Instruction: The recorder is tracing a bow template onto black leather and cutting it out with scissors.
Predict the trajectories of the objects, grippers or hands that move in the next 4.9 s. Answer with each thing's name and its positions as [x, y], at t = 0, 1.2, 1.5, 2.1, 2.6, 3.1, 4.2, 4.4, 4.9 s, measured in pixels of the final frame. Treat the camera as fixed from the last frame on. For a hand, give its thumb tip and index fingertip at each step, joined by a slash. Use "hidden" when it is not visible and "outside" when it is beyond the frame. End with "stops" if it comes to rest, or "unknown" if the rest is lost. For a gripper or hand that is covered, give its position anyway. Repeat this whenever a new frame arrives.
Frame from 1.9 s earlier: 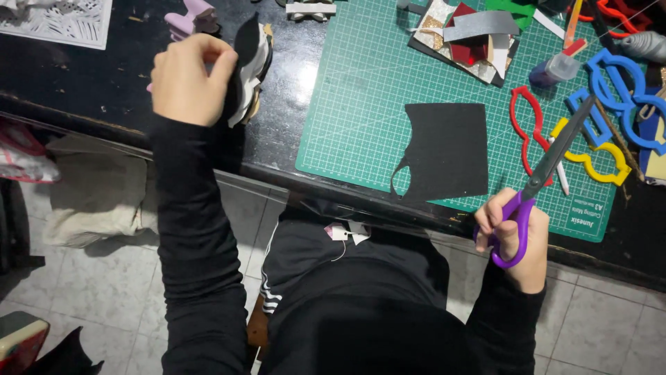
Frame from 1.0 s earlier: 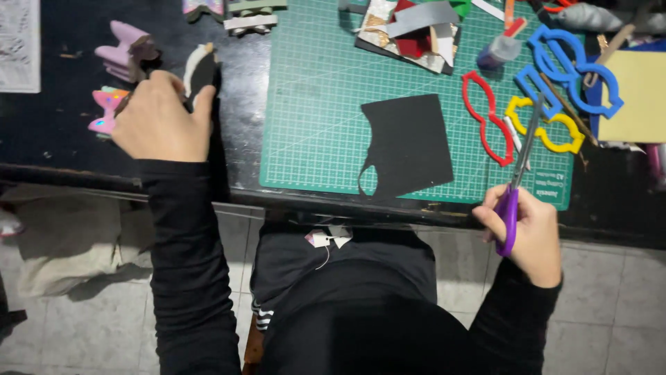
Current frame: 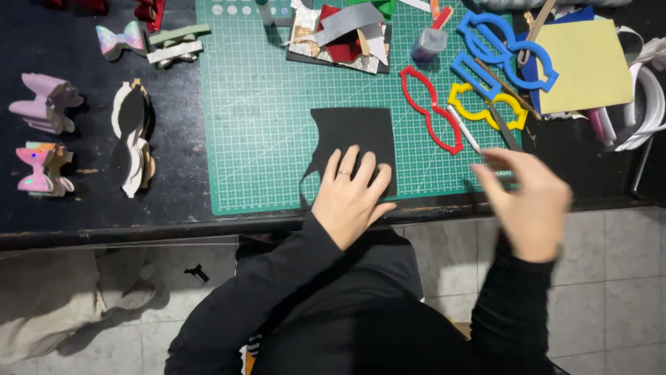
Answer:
black leather sheet: [354, 149] [353, 188] stops
red bow template: [431, 110] [368, 159] [355, 158] [351, 159] stops
left hand: [392, 205]/[385, 166] [320, 197]/[301, 165] [354, 240]/[331, 194] [337, 231]/[328, 200] [330, 174]/[309, 139] [330, 177]/[315, 146] [348, 211]/[343, 181] [346, 211]/[343, 183] [347, 211]/[340, 176]
right hand: [476, 165]/[491, 152] [422, 164]/[432, 157] [408, 158]/[420, 154] [400, 163]/[415, 158] [400, 165]/[416, 160] [401, 165]/[417, 159] [332, 110]/[337, 107] [330, 122]/[326, 106] [378, 120]/[376, 103]

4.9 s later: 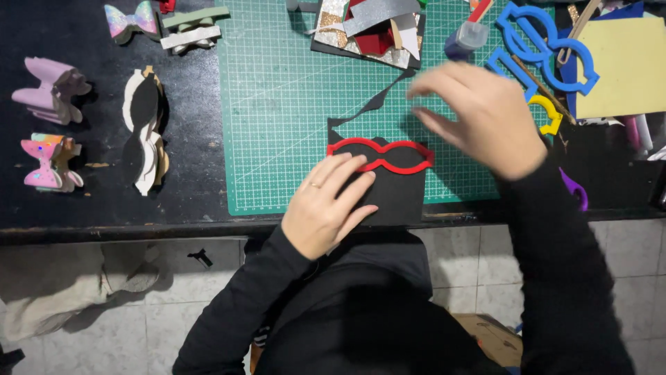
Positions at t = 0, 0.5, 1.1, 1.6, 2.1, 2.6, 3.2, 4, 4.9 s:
white pen: [499, 131] [499, 131] [499, 131] [499, 131] [499, 131] [496, 129] [500, 115] [405, 149] [363, 160]
left hand: [374, 210]/[370, 173] [362, 178]/[350, 135] [360, 178]/[349, 141] [359, 174]/[351, 140] [360, 175]/[361, 141] [359, 178]/[363, 148] [358, 177]/[361, 147] [359, 176]/[361, 146] [354, 173]/[356, 151]
right hand: [415, 114]/[417, 95] [429, 174]/[438, 152] [430, 174]/[438, 154] [430, 173]/[438, 154] [430, 174]/[438, 153] [488, 140]/[503, 124] [495, 118]/[509, 100] [399, 143]/[418, 135] [349, 153]/[369, 150]

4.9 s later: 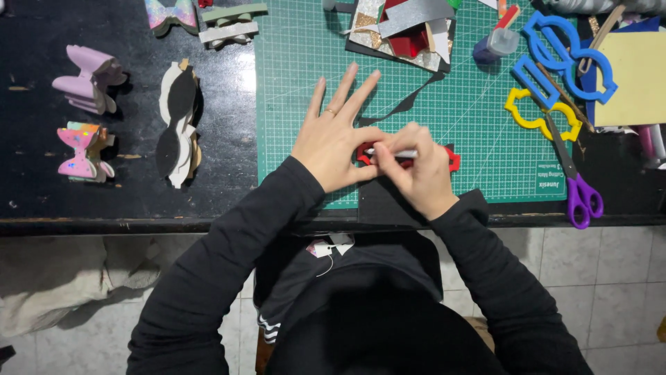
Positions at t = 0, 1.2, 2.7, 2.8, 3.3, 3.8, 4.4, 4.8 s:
red bow template: [406, 156] [404, 153] [370, 154] [370, 154] [375, 155] [408, 153] stops
white pen: [398, 153] [426, 138] [403, 148] [403, 149] [406, 154] [433, 161] [476, 145] [465, 145]
right hand: [377, 147]/[398, 144] [407, 141]/[424, 134] [386, 146]/[407, 141] [385, 146]/[405, 143] [386, 148]/[402, 145] [414, 153]/[433, 154] [452, 139]/[472, 139] [428, 168]/[439, 137]

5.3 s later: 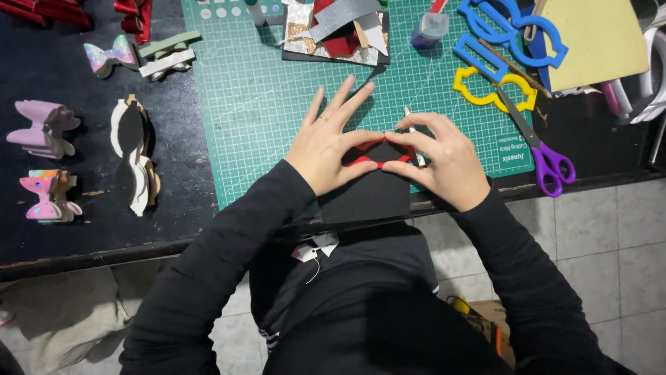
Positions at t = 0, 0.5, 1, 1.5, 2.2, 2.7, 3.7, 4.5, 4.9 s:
red bow template: [364, 153] [363, 155] [362, 156] [364, 156] [364, 154] [363, 154] [366, 153] [395, 145] [412, 133]
white pen: [414, 135] [411, 146] [397, 151] [420, 156] [431, 152] [397, 150] [430, 134] [485, 150] [461, 124]
left hand: [374, 169]/[381, 139] [375, 172]/[377, 144] [376, 171]/[377, 145] [375, 175]/[374, 148] [374, 173]/[376, 144] [376, 167]/[375, 143] [372, 171]/[375, 142] [359, 103]/[350, 80] [375, 266]/[365, 240]
right hand: [387, 167]/[391, 136] [402, 145]/[421, 135] [384, 148]/[405, 142] [403, 148]/[423, 147] [414, 146]/[433, 142] [385, 147]/[404, 142] [412, 138]/[431, 127] [464, 149]/[475, 135] [414, 161]/[430, 133]

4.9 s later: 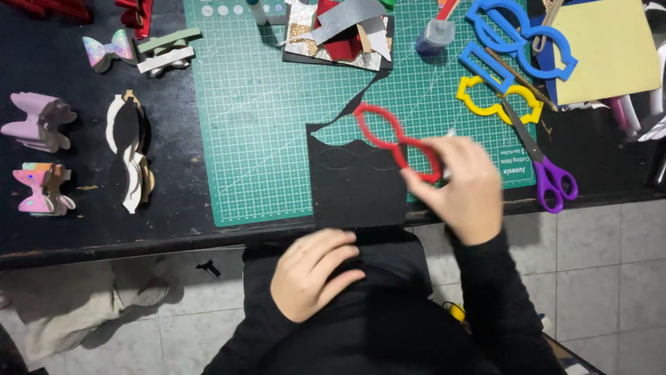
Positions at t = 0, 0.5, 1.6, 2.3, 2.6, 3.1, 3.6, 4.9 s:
purple-handled scissors: [536, 155] [536, 155] [536, 155] [536, 155] [533, 156] [557, 172] [409, 238] [395, 228]
black leather sheet: [358, 183] [358, 183] [322, 182] [340, 170] [335, 166] [329, 158] [321, 153] [320, 155]
red bow template: [401, 143] [423, 104] [430, 137] stops
white pen: [452, 135] [422, 108] [466, 134] [454, 143] stops
left hand: [360, 274]/[351, 248] [351, 261]/[358, 234] [319, 217]/[330, 191] [341, 195]/[341, 173] [343, 200]/[341, 170] [343, 198]/[334, 169] [342, 202]/[331, 169] [341, 204]/[331, 176]
right hand: [406, 170]/[424, 142] [402, 137]/[400, 127] [441, 158]/[432, 138] [513, 164]/[517, 153] [544, 194]/[551, 173] [561, 209]/[582, 178] [390, 305]/[399, 260] [379, 290]/[389, 257]

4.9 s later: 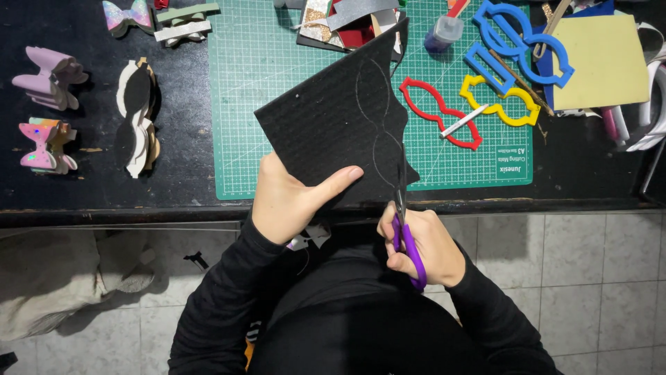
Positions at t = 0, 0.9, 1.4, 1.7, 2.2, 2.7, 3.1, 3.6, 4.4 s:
left hand: [355, 175]/[347, 149] [363, 181]/[352, 151] [363, 184]/[351, 151] [361, 183]/[349, 152] [359, 182]/[345, 141] [361, 189]/[350, 146] [360, 189]/[347, 139] [357, 189]/[350, 152] [355, 193]/[344, 144]
right hand: [385, 263]/[393, 239] [391, 264]/[384, 235] [392, 256]/[378, 228] [390, 253]/[381, 232] [392, 257]/[390, 241] [401, 261]/[390, 236] [397, 257]/[395, 240] [400, 261]/[396, 243] [402, 266]/[406, 245]

